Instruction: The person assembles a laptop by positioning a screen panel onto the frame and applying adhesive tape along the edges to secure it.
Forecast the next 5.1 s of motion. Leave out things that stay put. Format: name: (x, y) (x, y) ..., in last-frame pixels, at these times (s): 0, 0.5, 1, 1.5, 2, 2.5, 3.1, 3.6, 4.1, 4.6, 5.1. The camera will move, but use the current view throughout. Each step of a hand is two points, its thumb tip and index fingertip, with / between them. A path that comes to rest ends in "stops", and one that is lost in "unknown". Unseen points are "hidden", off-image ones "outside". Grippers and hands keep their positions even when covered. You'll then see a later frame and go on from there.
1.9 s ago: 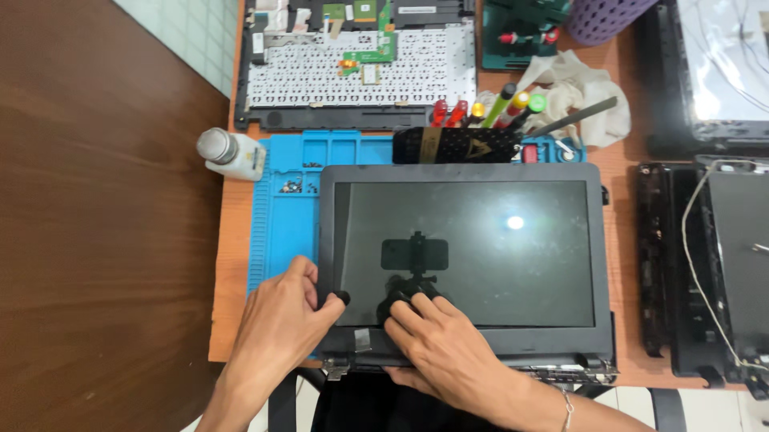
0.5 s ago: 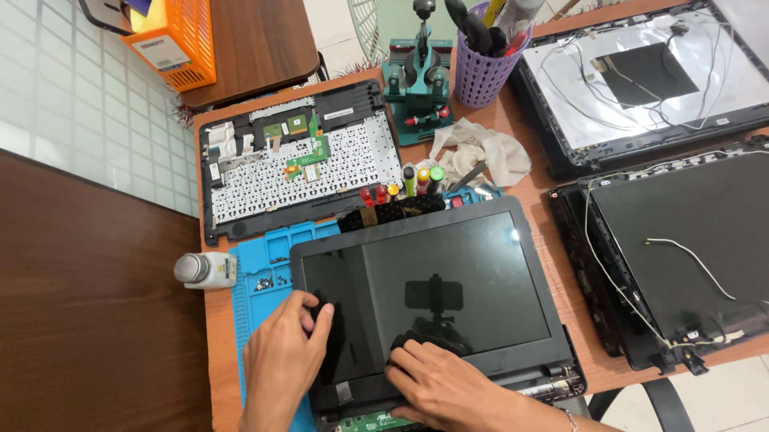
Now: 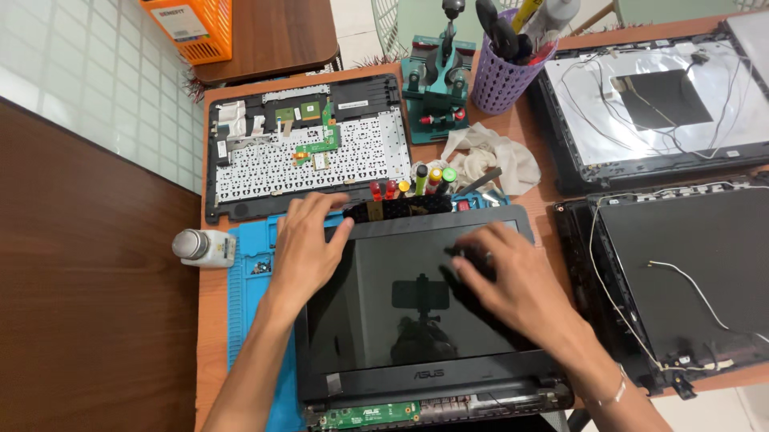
black ASUS laptop screen panel: (423, 300) (423, 300) (423, 300) (423, 300) (431, 297) (434, 296) (437, 298) (439, 298) (424, 291) (416, 291) (415, 291)
black and gold plastic screen protector card: (396, 209) (406, 219) (430, 251) (450, 286) (490, 347) (492, 348) (492, 358) (496, 353) (490, 330) (489, 336) (485, 326)
left hand: (348, 220)/(344, 203) (343, 218)/(343, 212) (401, 268)/(395, 247) (456, 280)/(446, 271) (502, 318)/(486, 322) (509, 318)/(488, 321) (507, 326)/(490, 330) (517, 320)/(501, 323) (504, 287)/(492, 298) (510, 289)/(496, 292) (502, 279)/(489, 289)
right hand: (458, 265)/(462, 243) (478, 234)/(480, 200) (487, 245)/(490, 240) (515, 260)/(511, 251) (586, 274)/(553, 259) (608, 292)/(565, 268) (609, 292)/(568, 264) (608, 291)/(566, 264) (569, 292)/(562, 264) (536, 314)/(550, 269) (535, 315)/(550, 270)

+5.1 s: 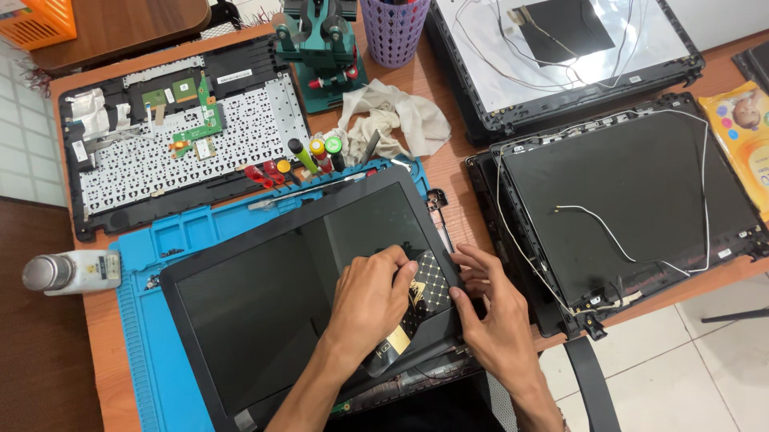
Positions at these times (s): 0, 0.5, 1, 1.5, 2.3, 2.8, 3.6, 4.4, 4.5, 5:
black ASUS laptop screen panel: (312, 298) (313, 297) (311, 297) (317, 295) (316, 294) (311, 298) (312, 300) (312, 300) (311, 301) (305, 313)
black and gold plastic screen protector card: (405, 312) (393, 292) (384, 292) (383, 278) (380, 269) (376, 275) (369, 270) (358, 249) (357, 251) (365, 292)
left hand: (414, 263)/(406, 273) (420, 255)/(407, 258) (413, 258)/(404, 261) (416, 263)/(416, 259) (415, 251)/(415, 249) (405, 247)/(404, 243) (417, 253)/(398, 247) (406, 233)/(392, 229) (404, 238)/(390, 230) (397, 261)/(385, 266)
right hand: (453, 293)/(463, 245) (451, 292)/(461, 249) (446, 282)/(449, 252) (443, 287)/(446, 256) (445, 289)/(446, 256) (441, 293)/(444, 258) (436, 269)/(438, 250) (432, 274)/(440, 264) (428, 274)/(438, 251) (425, 275)/(428, 248)

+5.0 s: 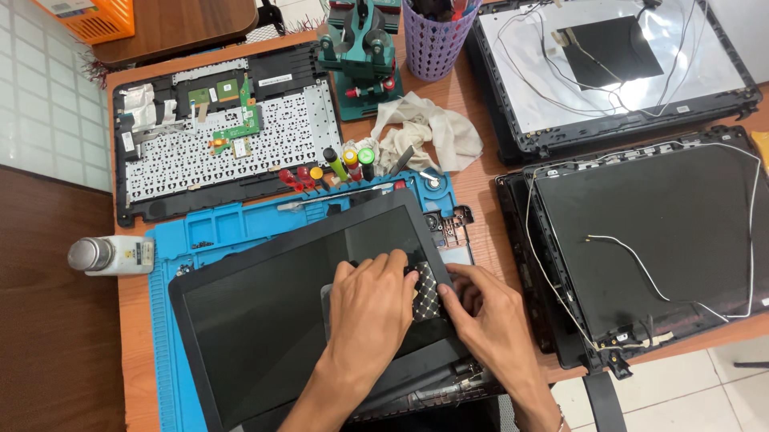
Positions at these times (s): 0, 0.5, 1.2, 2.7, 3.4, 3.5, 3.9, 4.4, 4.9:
black and gold plastic screen protector card: (381, 302) (366, 273) (373, 278) (394, 316) (396, 283) (398, 282) (403, 293) (404, 313) (402, 310)
left hand: (416, 275)/(404, 278) (392, 258)/(392, 251) (367, 240)/(358, 245) (395, 258)/(387, 277) (393, 231)/(384, 237) (395, 230)/(387, 237) (403, 241)/(395, 250) (410, 257)/(402, 267) (414, 254)/(402, 261)
right hand: (443, 290)/(448, 264) (438, 294)/(446, 266) (444, 288)/(448, 258) (440, 272)/(439, 247) stops

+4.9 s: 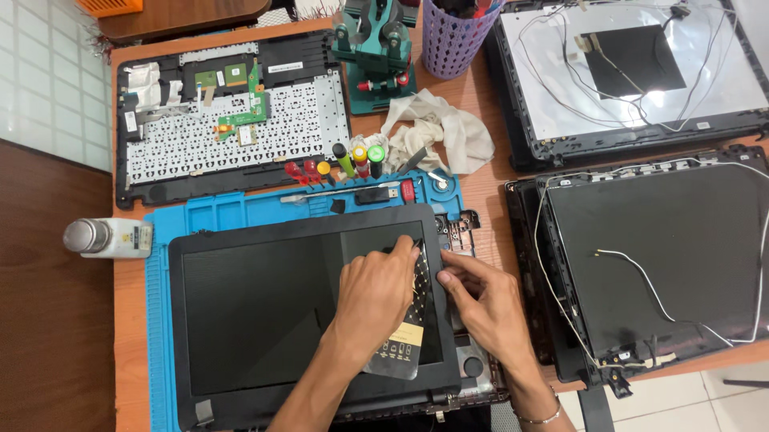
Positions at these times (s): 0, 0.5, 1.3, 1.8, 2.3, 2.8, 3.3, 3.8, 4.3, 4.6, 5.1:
black and gold plastic screen protector card: (401, 310) (410, 324) (414, 335) (412, 352) (403, 336) (386, 316) (395, 283) (397, 290) (393, 286) (398, 287) (412, 289)
left hand: (417, 253)/(405, 259) (418, 270)/(407, 277) (424, 280)/(413, 290) (429, 286)/(416, 305) (424, 274)/(412, 288) (401, 250)/(391, 258) (398, 224)/(386, 227) (400, 224)/(389, 235) (399, 218)/(387, 225) (401, 221)/(391, 231) (412, 226)/(403, 237)
right hand: (442, 277)/(444, 252) (441, 276)/(442, 250) (442, 269)/(444, 250) (444, 261)/(444, 245) stops

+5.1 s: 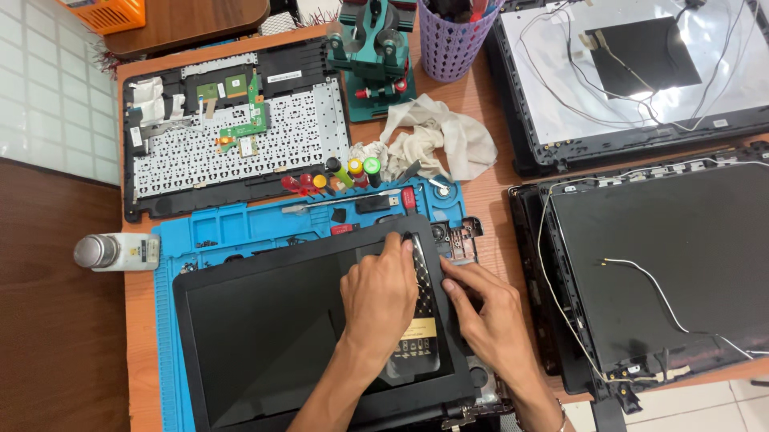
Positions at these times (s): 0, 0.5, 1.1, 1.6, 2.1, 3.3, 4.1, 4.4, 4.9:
black ASUS laptop screen panel: (320, 330) (318, 332) (314, 336) (316, 337) (314, 342) (340, 337) (343, 321) (342, 324) (322, 330)
black and gold plastic screen protector card: (410, 307) (411, 322) (406, 336) (401, 331) (394, 336) (424, 355) (428, 395) (423, 402) (405, 393)
left hand: (409, 243)/(401, 252) (417, 262)/(408, 271) (418, 274)/(408, 284) (414, 270)/(402, 281) (394, 268)/(385, 274) (421, 307)/(428, 294) (428, 348)/(433, 344) (438, 345)/(434, 345) (433, 327)/(416, 334)
right hand: (447, 282)/(445, 259) (445, 280)/(444, 258) (446, 280)/(443, 262) (453, 269)/(439, 270) (444, 267)/(426, 258) (462, 249)/(446, 242) (474, 241)/(454, 238) (471, 245)/(454, 239) (482, 264)/(474, 237)

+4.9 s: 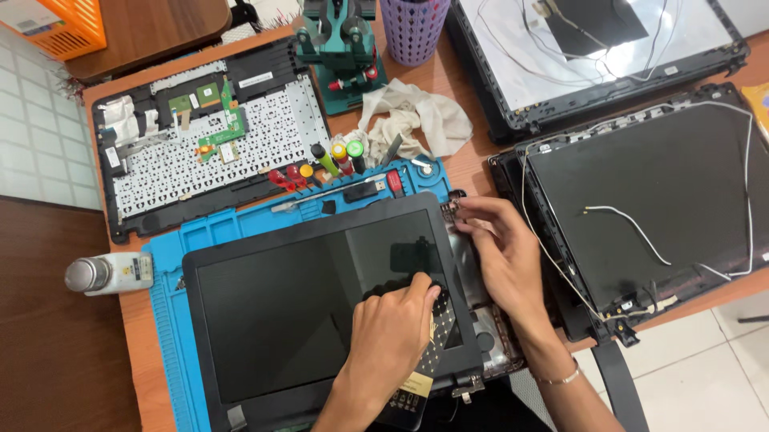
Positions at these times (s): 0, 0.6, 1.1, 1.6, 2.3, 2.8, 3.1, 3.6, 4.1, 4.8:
black and gold plastic screen protector card: (419, 358) (416, 353) (417, 353) (416, 350) (323, 261) (320, 260) (323, 259) (334, 260) (329, 263) (323, 267)
left hand: (437, 291)/(422, 301) (428, 298)/(415, 300) (433, 306)/(422, 296) (428, 308)/(422, 302) (356, 271)/(359, 249) (361, 272)/(362, 246) (363, 258)/(362, 242) (373, 269)/(370, 262) (366, 250)/(364, 239) (361, 253)/(353, 241)
right hand: (474, 226)/(463, 202) (468, 265)/(476, 231) (458, 267)/(458, 238) (433, 245)/(433, 204) (405, 219)/(394, 196) (400, 220)/(388, 200) (402, 222)/(390, 200) (404, 219)/(393, 200) stops

